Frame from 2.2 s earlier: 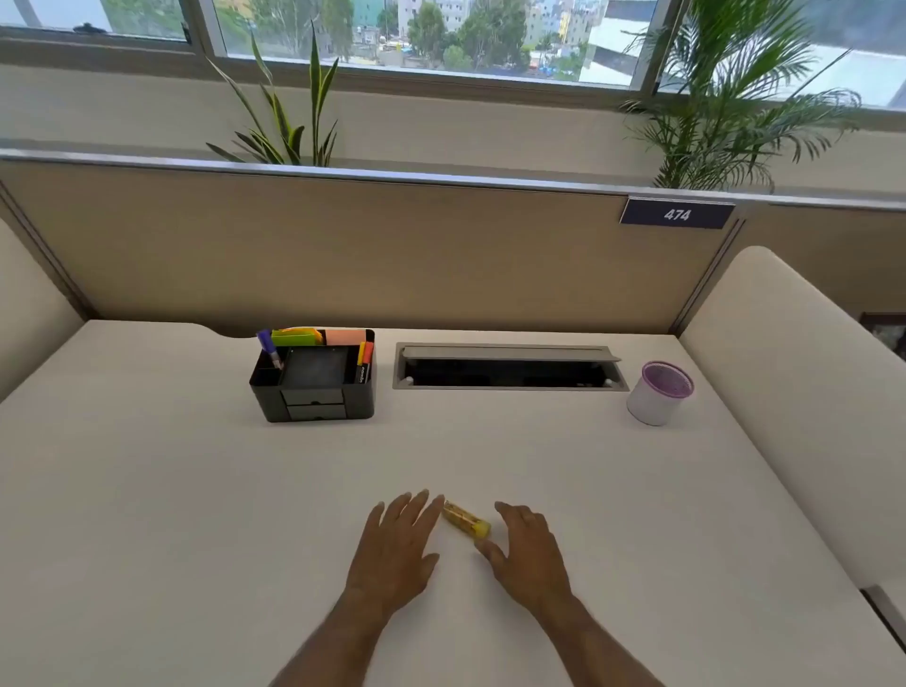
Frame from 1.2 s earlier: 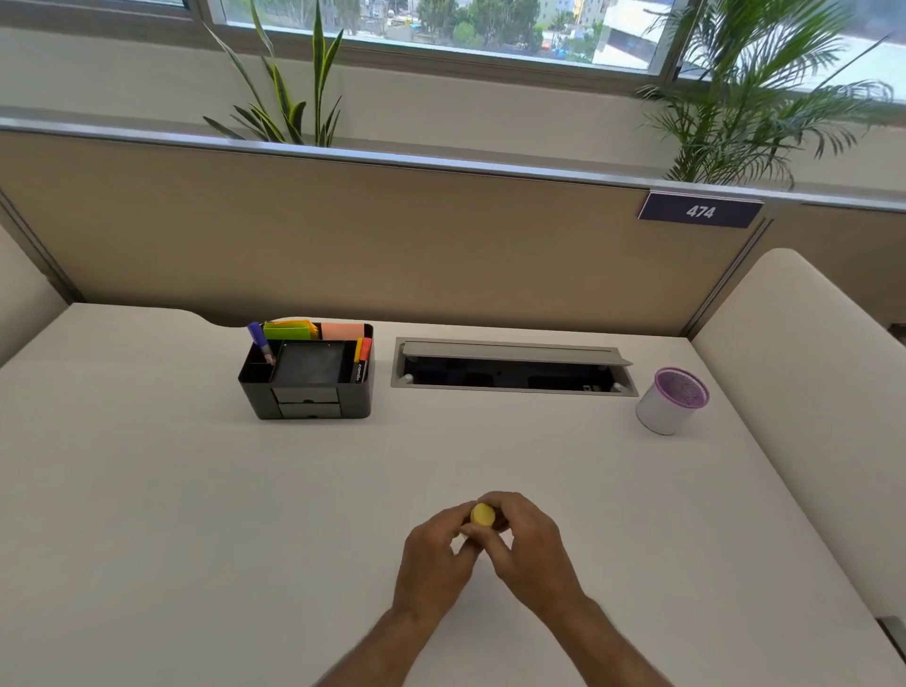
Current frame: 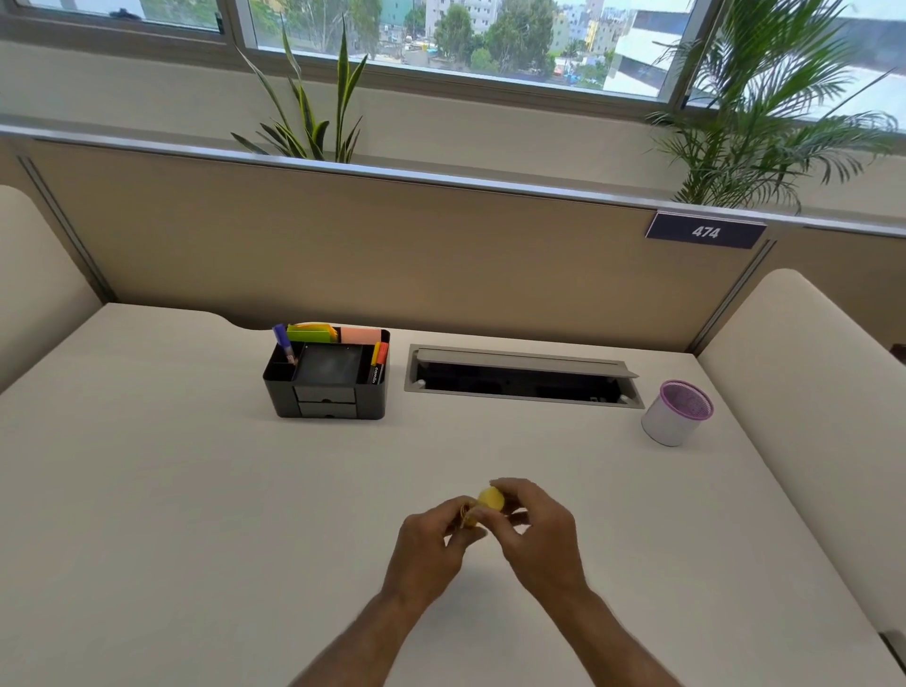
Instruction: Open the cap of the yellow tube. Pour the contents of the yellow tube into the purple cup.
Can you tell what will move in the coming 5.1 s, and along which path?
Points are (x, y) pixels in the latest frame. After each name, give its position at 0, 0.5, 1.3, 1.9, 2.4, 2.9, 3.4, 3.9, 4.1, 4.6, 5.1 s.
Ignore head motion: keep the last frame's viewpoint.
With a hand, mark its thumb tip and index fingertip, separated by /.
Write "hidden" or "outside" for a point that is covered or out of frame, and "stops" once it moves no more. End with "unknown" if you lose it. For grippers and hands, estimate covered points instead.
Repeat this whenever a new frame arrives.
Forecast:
translucent yellow tube: (473, 516) (449, 512) (463, 507) (565, 463) (703, 402) (704, 400) (703, 386) (702, 390) (697, 395) (702, 383) (687, 385)
yellow tube cap: (491, 499) (501, 529) (486, 548) (486, 548) hidden hidden hidden hidden hidden hidden hidden
left hand: (484, 526)/(484, 506) (464, 527)/(458, 507) (483, 523)/(474, 503) (555, 487)/(534, 454) (573, 516)/(544, 450) (573, 518)/(544, 453) (576, 518)/(547, 453) (576, 517)/(545, 452) (576, 515)/(545, 450) (627, 449)/(600, 413) (693, 396)/(691, 378)
right hand: (477, 509)/(489, 491) (488, 541)/(499, 529) (476, 545)/(494, 501) (558, 481)/(571, 462) (700, 416)/(708, 400) (705, 397)/(714, 385) (704, 386)/(741, 359) (703, 388)/(730, 364) (701, 390)/(720, 372) (716, 385)/(712, 389) (704, 392)/(700, 391)

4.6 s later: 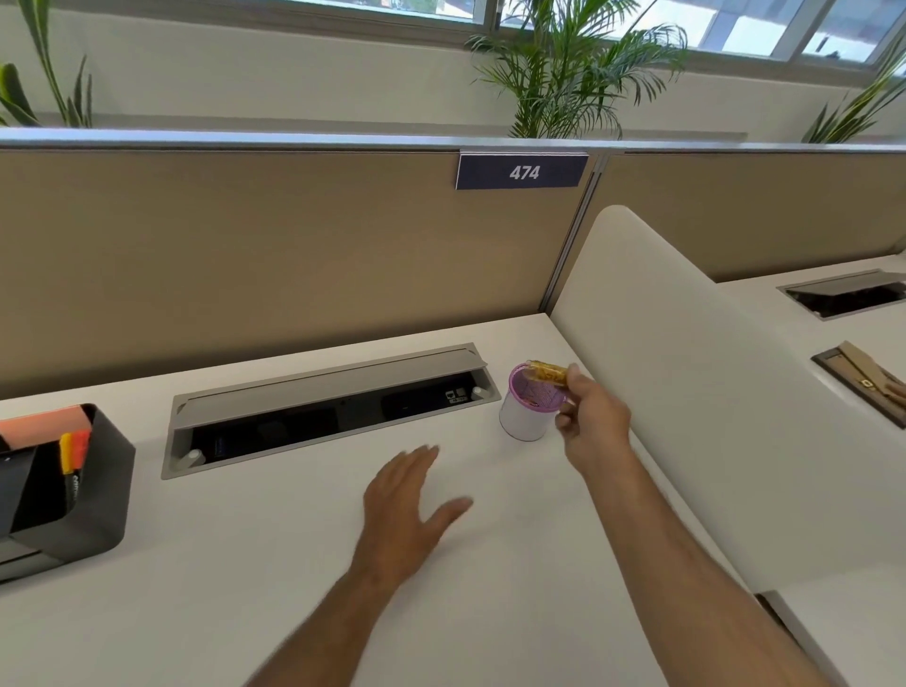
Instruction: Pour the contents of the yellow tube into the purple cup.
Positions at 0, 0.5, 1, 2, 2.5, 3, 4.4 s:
translucent yellow tube: (548, 373) (528, 387) (526, 363) (532, 373) (538, 363) (539, 366) (489, 423)
left hand: (470, 498)/(436, 445) (539, 398)/(533, 374) (526, 372)/(534, 360) (521, 372)/(525, 359) (538, 384)/(534, 322) (541, 385)/(534, 321) (487, 447)/(474, 409)
right hand: (564, 370)/(560, 375) (550, 388)/(547, 387) (538, 389)/(536, 358) (545, 391)/(549, 381) (573, 393)/(569, 351) (567, 395)/(564, 340) (517, 434)/(527, 392)

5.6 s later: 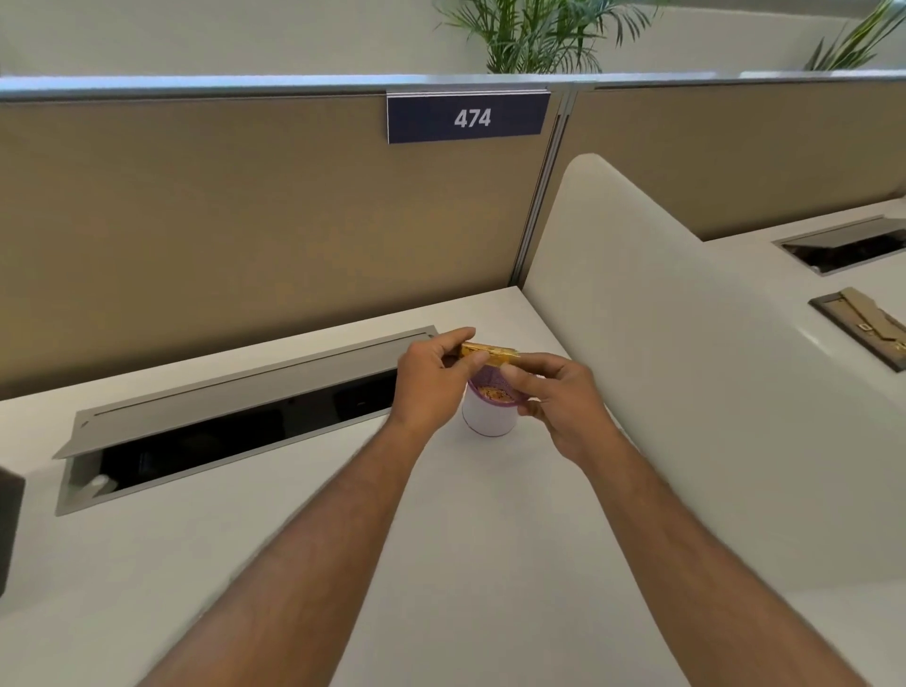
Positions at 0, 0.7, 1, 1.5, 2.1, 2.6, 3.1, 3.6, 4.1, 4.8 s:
translucent yellow tube: (488, 354) (500, 363) (497, 358) (503, 356) (502, 348) (499, 345) (499, 343) (494, 348) (488, 345) (506, 360)
left hand: (479, 354)/(470, 328) (510, 376)/(498, 340) (508, 371)/(499, 321) (512, 369)/(496, 315) (487, 345)/(476, 326) (484, 341)/(479, 332) (482, 343)/(476, 334) (476, 346)/(471, 336) (492, 355)/(487, 326) (511, 368)/(490, 314)
right hand: (503, 369)/(504, 361) (533, 398)/(527, 325) (530, 407)/(521, 336) (533, 410)/(529, 330) (509, 367)/(532, 349) (491, 372)/(500, 341) (494, 356)/(499, 340) (493, 361)/(501, 345) (513, 386)/(514, 374) (533, 393)/(525, 338)

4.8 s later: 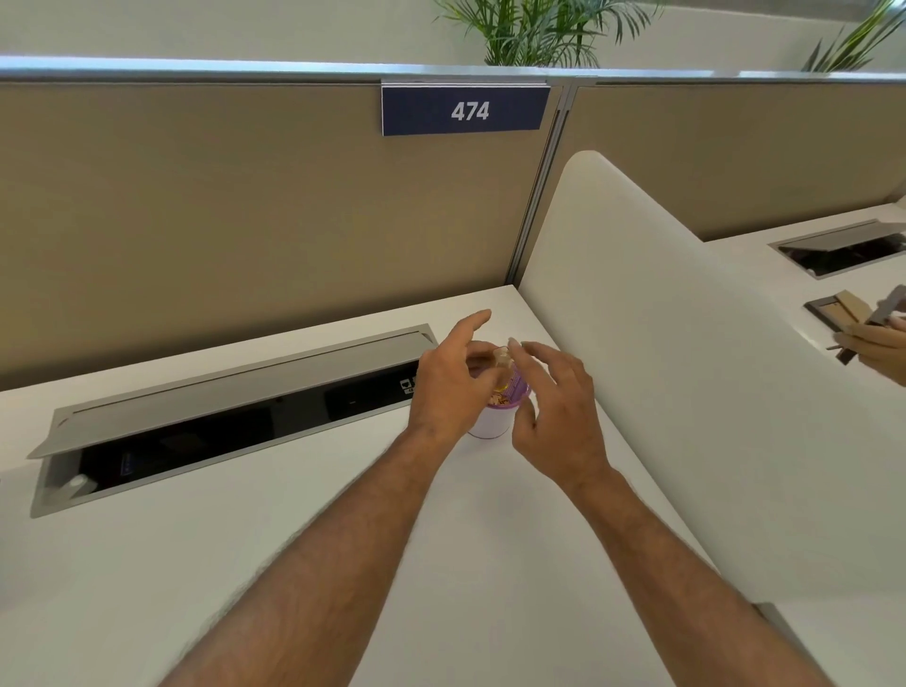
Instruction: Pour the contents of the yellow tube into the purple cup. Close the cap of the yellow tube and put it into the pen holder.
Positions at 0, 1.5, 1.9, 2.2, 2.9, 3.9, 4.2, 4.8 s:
translucent yellow tube: (501, 361) outside outside outside outside outside outside outside
left hand: (506, 369)/(486, 314) outside outside outside outside outside outside outside
right hand: (528, 395)/(521, 339) outside outside outside outside outside outside outside

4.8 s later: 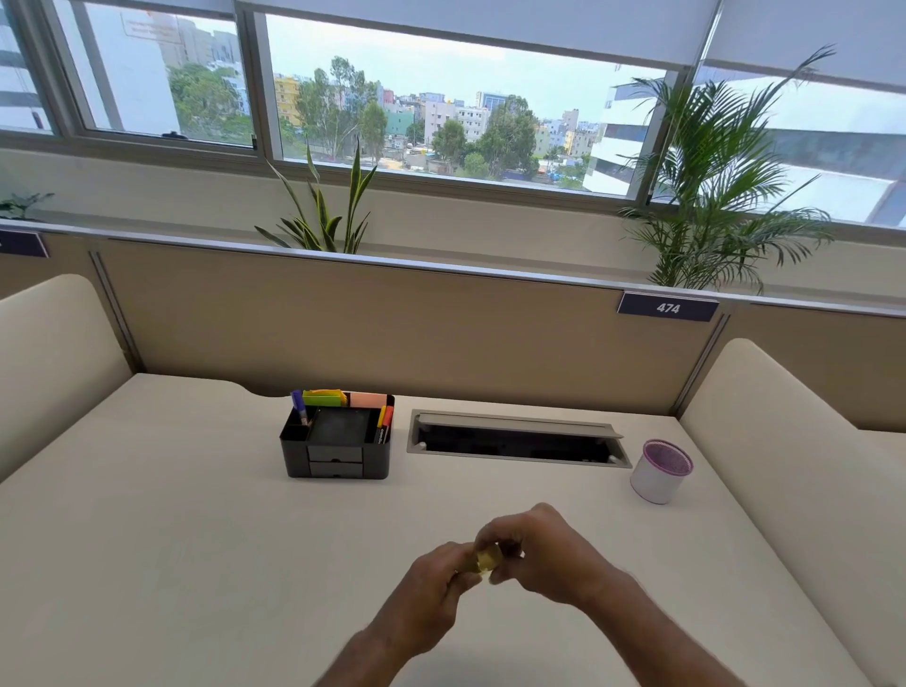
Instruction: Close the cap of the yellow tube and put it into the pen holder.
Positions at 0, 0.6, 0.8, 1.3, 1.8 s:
translucent yellow tube: (483, 565) (464, 543) (424, 515) (335, 419) (293, 424)
yellow tube cap: (490, 558) (471, 534) (438, 506) (345, 407) (291, 417)
left hand: (472, 574)/(494, 561) (458, 553)/(472, 538) (423, 534)/(422, 505) (338, 522)/(315, 516) (336, 539)/(314, 517)
right hand: (490, 567)/(472, 546) (471, 542)/(454, 528) (439, 511)/(423, 496) (342, 415)/(336, 398) (287, 425)/(296, 416)

